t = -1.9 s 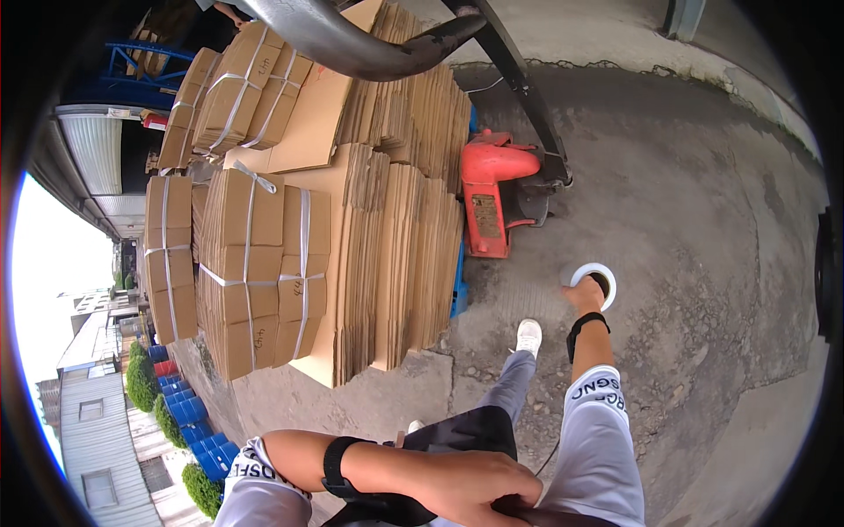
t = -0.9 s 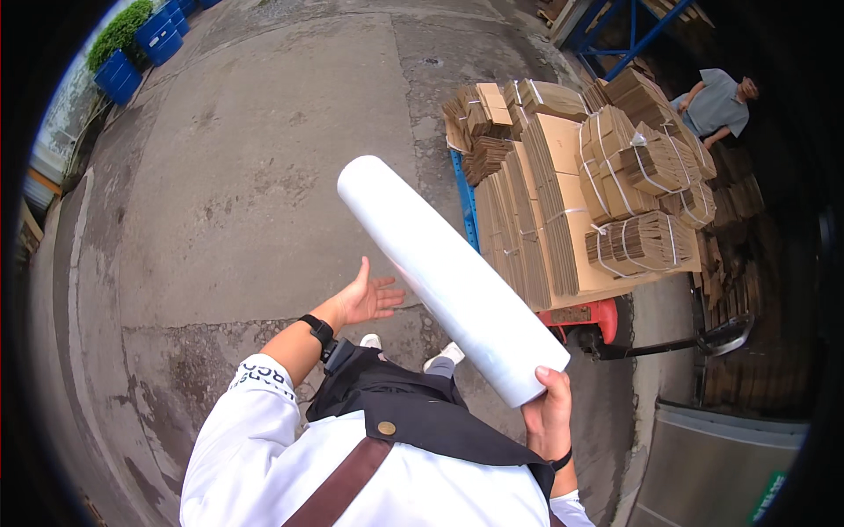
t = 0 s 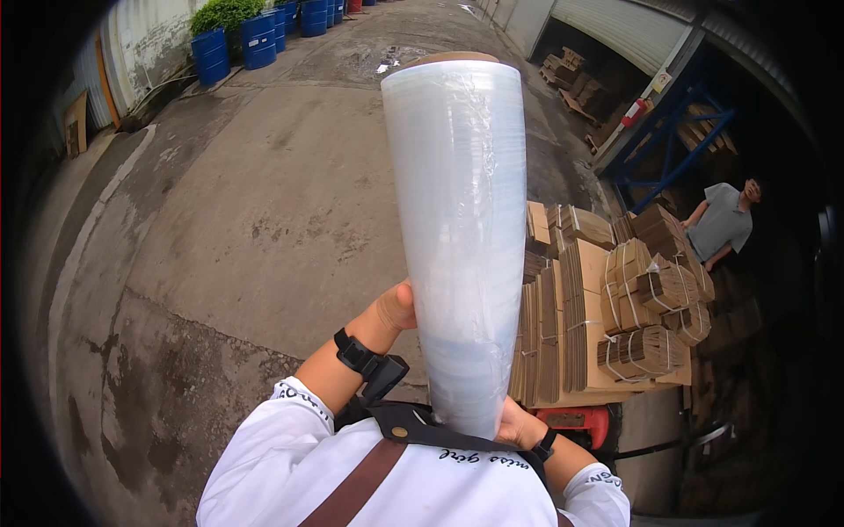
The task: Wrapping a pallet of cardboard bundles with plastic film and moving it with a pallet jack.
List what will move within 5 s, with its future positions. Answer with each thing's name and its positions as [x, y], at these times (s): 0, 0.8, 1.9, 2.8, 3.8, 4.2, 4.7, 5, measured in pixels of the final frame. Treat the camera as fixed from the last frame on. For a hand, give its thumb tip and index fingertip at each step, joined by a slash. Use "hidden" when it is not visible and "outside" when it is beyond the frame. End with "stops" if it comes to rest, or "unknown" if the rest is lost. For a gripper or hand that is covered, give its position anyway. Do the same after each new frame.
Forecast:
roll of clear plastic stretch film: [462, 263] [447, 310] [461, 303] [445, 295] [419, 297] [422, 290] [423, 286] [434, 265]
left hand: [401, 288]/[472, 258] [401, 283]/[437, 269] [411, 300]/[455, 285] [393, 293]/[430, 273] [375, 298]/[414, 274] [383, 282]/[416, 260] [387, 271]/[413, 254] [403, 237]/[427, 230]
right hand: [474, 382]/[447, 389] [447, 148]/[457, 151] [465, 315]/[480, 298] [475, 336]/[484, 324] [458, 363]/[474, 348] [555, 366]/[551, 357] [453, 361]/[461, 343] [514, 346]/[525, 324]

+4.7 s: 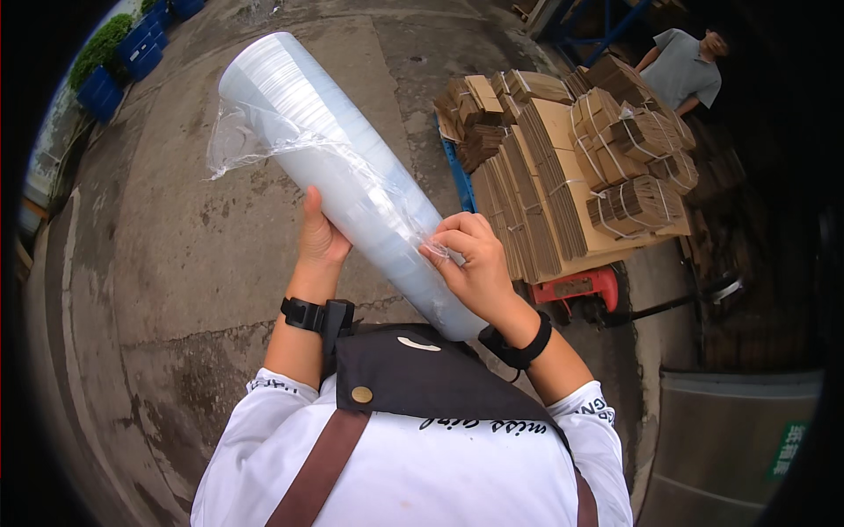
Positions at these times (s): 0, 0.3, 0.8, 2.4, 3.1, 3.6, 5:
roll of clear plastic stretch film: [359, 191] [375, 183] [369, 183] [390, 274] [420, 280] [442, 251] [444, 231]
left hand: [309, 191]/[340, 162] [315, 146]/[348, 130] [350, 91]/[373, 101] [390, 192]/[403, 207] [433, 194]/[431, 197] [424, 140]/[423, 146] [485, 205]/[489, 207]
right hand: [424, 266]/[425, 241] [490, 225]/[495, 195] [438, 161]/[441, 156] [416, 201]/[419, 197] [439, 237]/[440, 238] [443, 227]/[445, 229] [503, 241]/[506, 241]

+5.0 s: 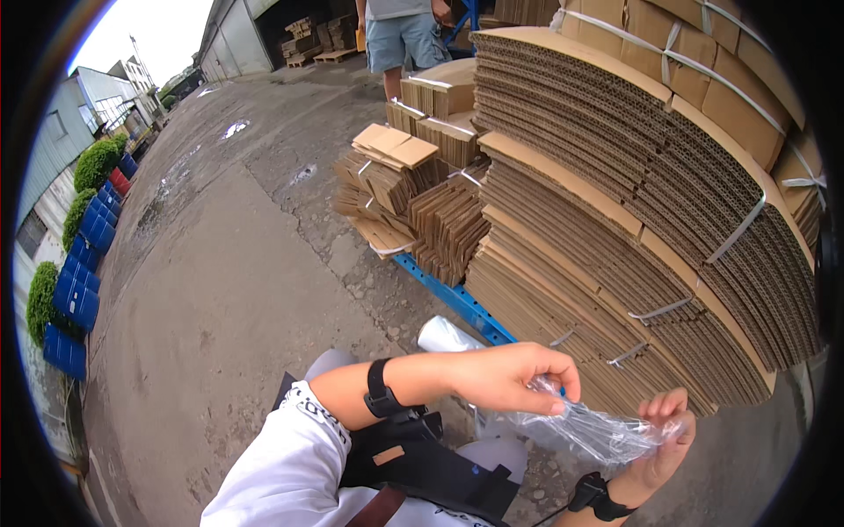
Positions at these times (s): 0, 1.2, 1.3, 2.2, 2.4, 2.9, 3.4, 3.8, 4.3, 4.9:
left hand: [556, 406]/[564, 394] [531, 385]/[531, 401] [531, 400]/[533, 409] [561, 375]/[549, 376] [559, 373]/[547, 372] [549, 374]/[542, 372] [538, 367]/[539, 358] [537, 369]/[533, 362] [505, 372]/[498, 374] [539, 378]/[534, 379]
right hand: [649, 460]/[644, 438] [572, 379]/[563, 366] [565, 379]/[566, 372] [575, 398]/[575, 406] [567, 395]/[569, 403] [547, 380]/[557, 376] [527, 370]/[533, 366] [547, 387]/[558, 384] [543, 374]/[553, 377] [520, 383]/[537, 377]

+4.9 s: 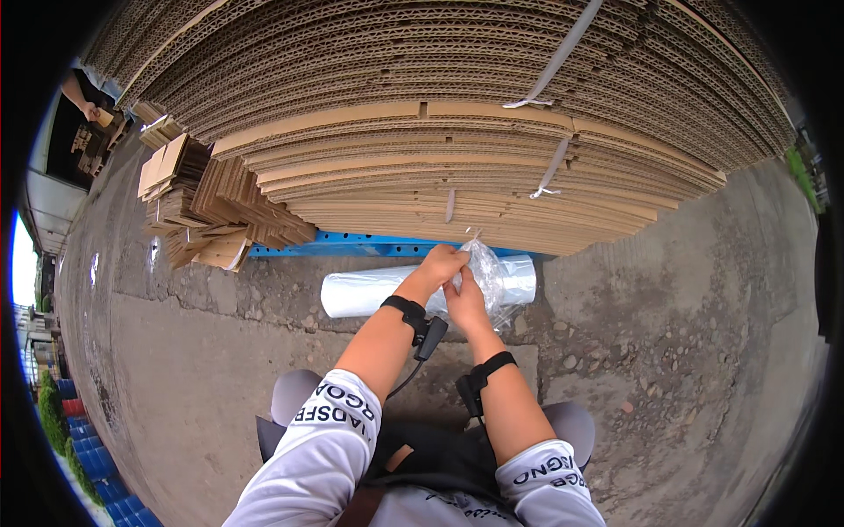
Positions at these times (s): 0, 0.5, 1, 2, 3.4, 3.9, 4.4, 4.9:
left hand: [469, 259]/[465, 262] [484, 251]/[498, 253] [473, 251]/[476, 258] [473, 253]/[471, 255] [473, 255]/[483, 254] [487, 291]/[486, 257] [470, 270]/[463, 263] [472, 263]/[462, 262]
right hand: [451, 281]/[464, 260] [490, 274]/[489, 274] [476, 257]/[482, 254] [480, 258]/[479, 257] [485, 262]/[488, 252] [481, 273]/[493, 273] [497, 252]/[496, 264] [519, 240]/[513, 253]

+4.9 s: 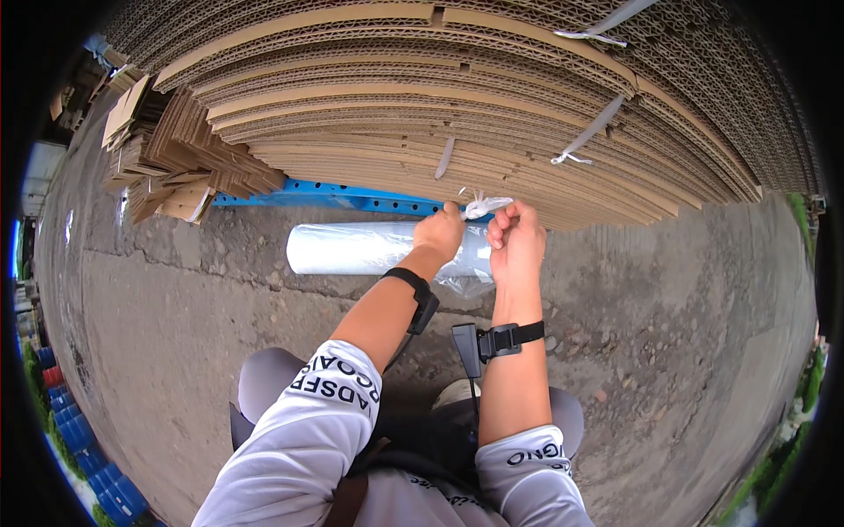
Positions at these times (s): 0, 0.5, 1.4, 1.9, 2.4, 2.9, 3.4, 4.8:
roll of clear plastic stretch film: [405, 249] [405, 249] [398, 295] [326, 422] [157, 394] [104, 268] [121, 279] [115, 76]
left hand: [461, 221]/[449, 219] [456, 229]/[461, 234] [291, 263]/[290, 280] [245, 372]/[261, 391] [210, 410]/[240, 414] [161, 317]/[183, 330] [178, 250]/[190, 259] [168, 73]/[166, 97]
right hand: [521, 203]/[514, 217] [459, 208]/[450, 219] [521, 274]/[530, 293] [438, 410]/[457, 401] unknown

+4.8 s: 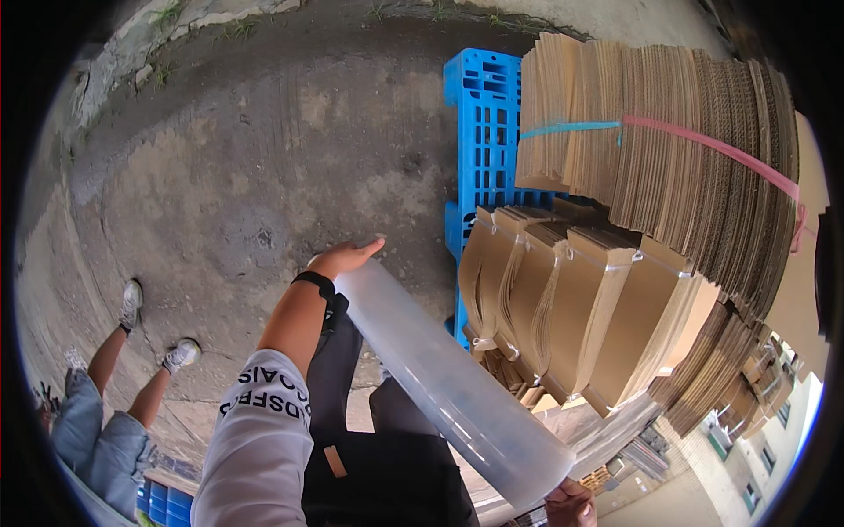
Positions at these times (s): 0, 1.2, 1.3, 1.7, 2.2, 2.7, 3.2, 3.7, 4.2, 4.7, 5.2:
roll of clear plastic stretch film: [442, 382] outside outside outside [695, 33] [728, 68] [749, 102] [745, 134] [752, 165] [766, 178] [767, 185]
left hand: [386, 242]/[357, 254] outside outside [579, 4]/outside [645, 41]/[615, 20] [685, 85]/[664, 63] [711, 115]/[696, 98] [707, 148]/[696, 132] [720, 183]/[710, 173] [748, 141]/[745, 137] [761, 213]/[758, 211]

